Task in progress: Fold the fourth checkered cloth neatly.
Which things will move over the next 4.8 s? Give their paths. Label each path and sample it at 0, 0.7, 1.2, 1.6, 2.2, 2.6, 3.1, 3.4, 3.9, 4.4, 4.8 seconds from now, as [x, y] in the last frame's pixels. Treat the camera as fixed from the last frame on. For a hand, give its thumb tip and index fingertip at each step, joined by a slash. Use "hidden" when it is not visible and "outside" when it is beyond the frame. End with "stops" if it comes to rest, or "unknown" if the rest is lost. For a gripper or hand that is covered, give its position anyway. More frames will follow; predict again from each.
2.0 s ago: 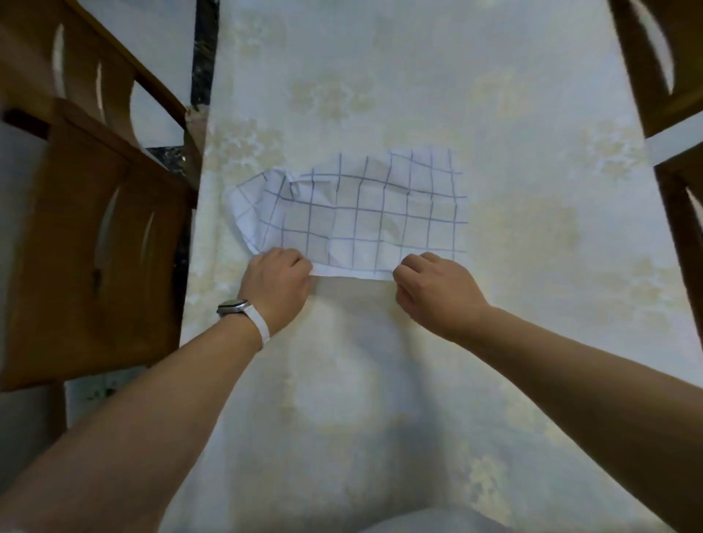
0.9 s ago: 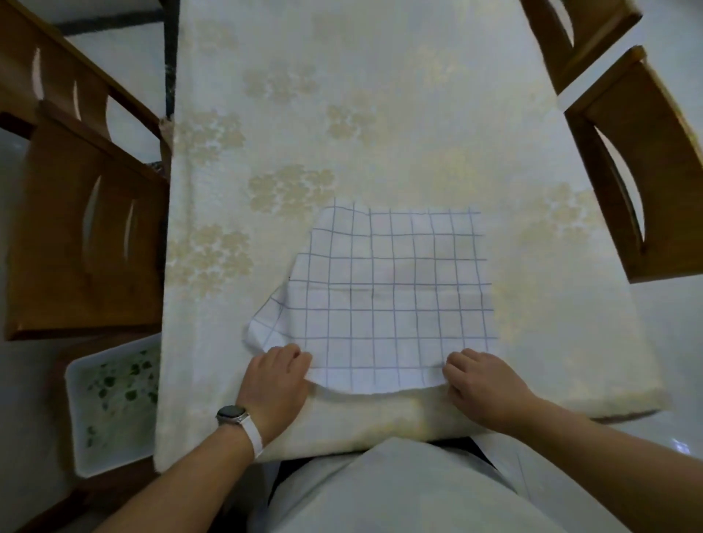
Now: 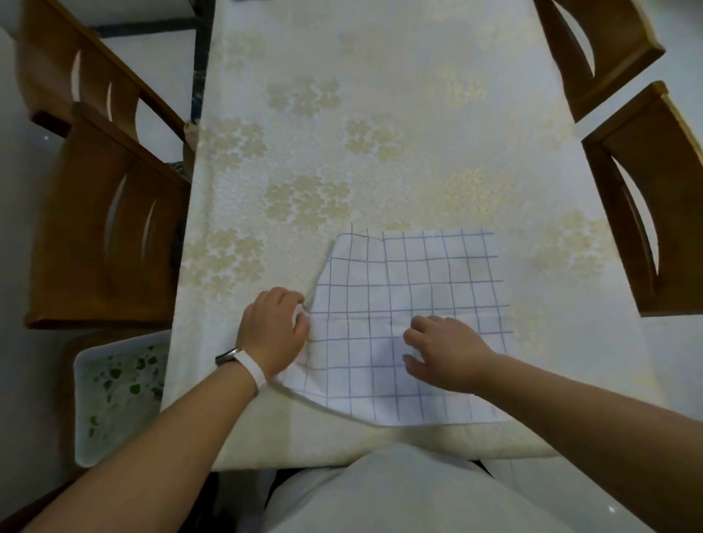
white checkered cloth: [395, 327] [388, 317] [379, 311] [378, 318] [376, 321] [371, 330] [371, 326] [358, 326] [324, 343] [328, 354] [369, 357]
left hand: [300, 313]/[299, 305] [330, 268]/[327, 271] [284, 245]/[285, 251] [269, 262]/[266, 267] [265, 354]/[256, 344] [257, 404]/[250, 385] [259, 368]/[249, 350] [258, 362]/[254, 371] [231, 372]/[230, 378] [227, 382]/[219, 392] [319, 396]/[295, 411]
right hand: [401, 354]/[408, 342] [366, 262]/[367, 249] [374, 270]/[376, 263] [364, 268]/[365, 253] [337, 356]/[332, 337] [333, 377]/[324, 354] [320, 373]/[316, 354] [281, 343]/[260, 326] [236, 329]/[236, 328] [260, 278]/[259, 282] [340, 277]/[333, 274]

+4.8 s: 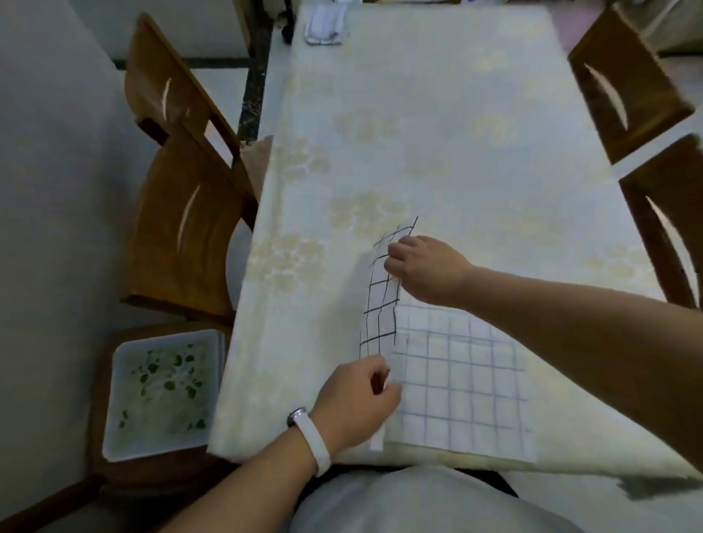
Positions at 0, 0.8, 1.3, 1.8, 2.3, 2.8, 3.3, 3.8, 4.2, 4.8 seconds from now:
white checkered cloth: [442, 349] [474, 352] [477, 351] [479, 359] [469, 354] [465, 349] [464, 344] [467, 346] [466, 345] [472, 343]
left hand: [396, 381]/[375, 392] [537, 405]/[531, 415] [542, 407]/[528, 416] [421, 359]/[414, 361] [418, 358]/[416, 360] [410, 363]/[408, 375] [409, 329]/[398, 325] [461, 272]/[455, 266] [448, 271]/[439, 251] [453, 256]/[454, 255]
right hand: [410, 278]/[404, 274] [535, 317]/[523, 312] [540, 326]/[518, 313] [465, 307]/[442, 297] [417, 295]/[407, 295] [414, 270]/[406, 276] [454, 267]/[438, 259] [505, 281]/[504, 263] [498, 280]/[502, 258] [491, 273]/[484, 258]

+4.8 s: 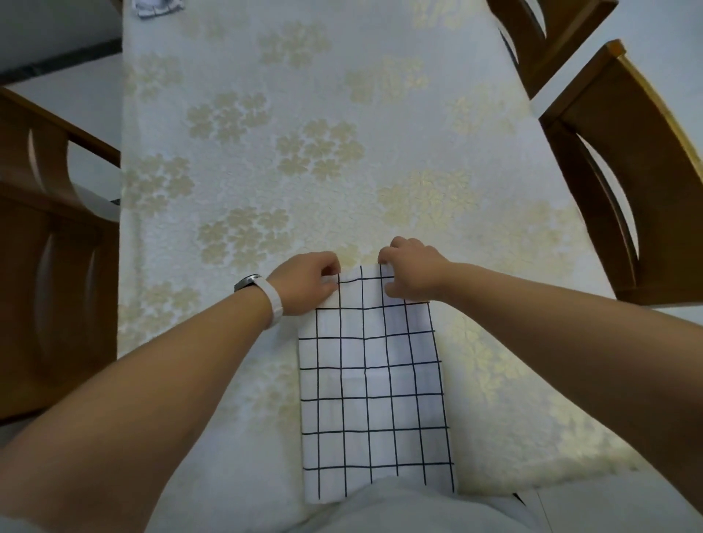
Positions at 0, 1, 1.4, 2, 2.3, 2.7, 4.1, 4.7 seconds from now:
white checkered cloth: [373, 379] [386, 413] [376, 402] [378, 406] [381, 409] [380, 405] [399, 439] [381, 404]
left hand: [335, 279]/[335, 279] [326, 415]/[325, 416] [342, 468]/[343, 465] [341, 423]/[334, 413] [369, 387]/[366, 367] [369, 364]/[367, 348] [447, 350]/[447, 355] [392, 316]/[394, 325]
right hand: [390, 284]/[384, 263] [452, 386]/[449, 377] [459, 442]/[451, 429] [424, 415]/[422, 396] [395, 379]/[390, 357] [413, 372]/[404, 353] [454, 438]/[442, 412] [440, 363]/[443, 357]

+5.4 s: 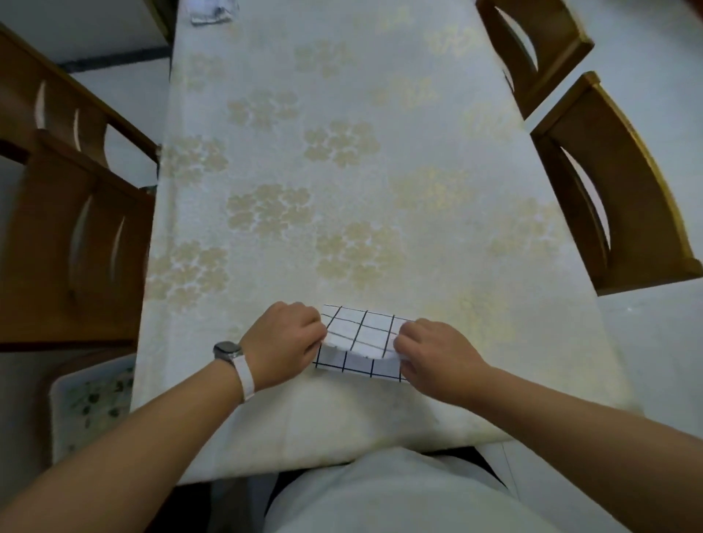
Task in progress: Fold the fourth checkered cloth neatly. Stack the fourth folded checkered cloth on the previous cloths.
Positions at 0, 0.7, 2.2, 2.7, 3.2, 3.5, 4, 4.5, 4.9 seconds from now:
white checkered cloth: [360, 343] [367, 345] [394, 357] [431, 354] [456, 361] [476, 396] [581, 467] outside outside
left hand: [315, 336]/[312, 341] [325, 366]/[316, 363] [348, 347]/[352, 338] [384, 341]/[385, 333] [405, 348]/[407, 335] [424, 375]/[429, 362] [525, 431]/[528, 415] outside outside
right hand: [410, 357]/[410, 357] [410, 382]/[410, 377] [429, 339]/[427, 341] [481, 351]/[470, 338] [510, 364]/[502, 356] [526, 404]/[522, 390] [647, 495]/[648, 472] outside outside

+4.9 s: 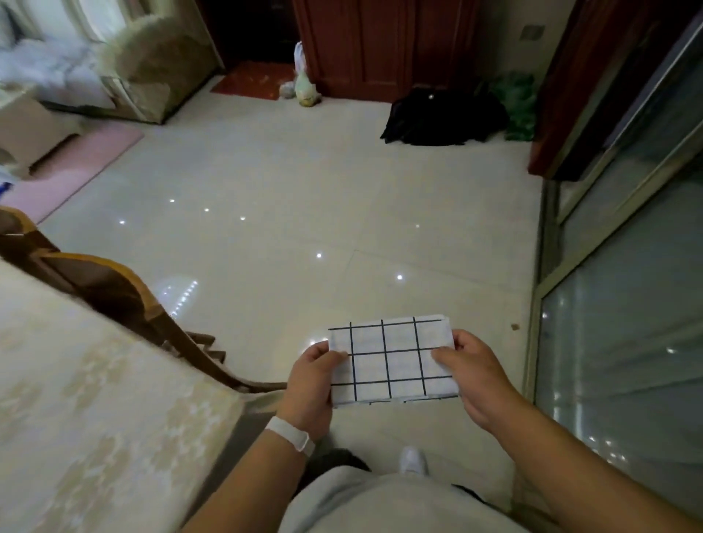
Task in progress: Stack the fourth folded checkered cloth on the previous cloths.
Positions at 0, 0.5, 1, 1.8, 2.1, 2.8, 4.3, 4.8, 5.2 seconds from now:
white checkered cloth: [392, 359] [391, 295] [310, 202] [249, 145] [239, 114] [167, 117] [6, 113] outside outside
left hand: [346, 360]/[349, 349] [350, 293]/[352, 285] [276, 207]/[277, 201] [222, 156]/[221, 152] [213, 122]/[213, 121] [144, 130]/[144, 130] outside outside outside
right hand: [432, 355]/[427, 342] [427, 294]/[423, 282] [339, 196]/[332, 187] [272, 134]/[266, 132] [258, 104]/[251, 102] [183, 103]/[176, 103] [14, 95]/[15, 101] outside outside

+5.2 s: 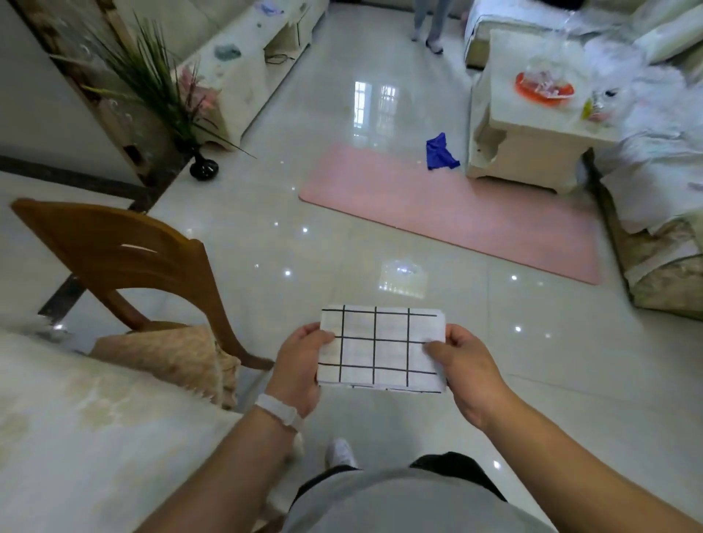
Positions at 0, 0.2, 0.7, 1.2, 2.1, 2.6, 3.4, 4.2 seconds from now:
white checkered cloth: [381, 348] [349, 310] [317, 229] [293, 160] [148, 95] [90, 91] outside outside
left hand: [334, 339]/[332, 328] [303, 306]/[300, 296] [278, 236]/[275, 232] [258, 168]/[254, 168] [115, 108]/[113, 108] [64, 108]/[61, 112] outside outside
right hand: [426, 347]/[420, 337] [392, 305]/[387, 298] [348, 216]/[343, 210] [322, 148]/[317, 144] [169, 79]/[163, 76] [106, 75]/[99, 71] outside outside

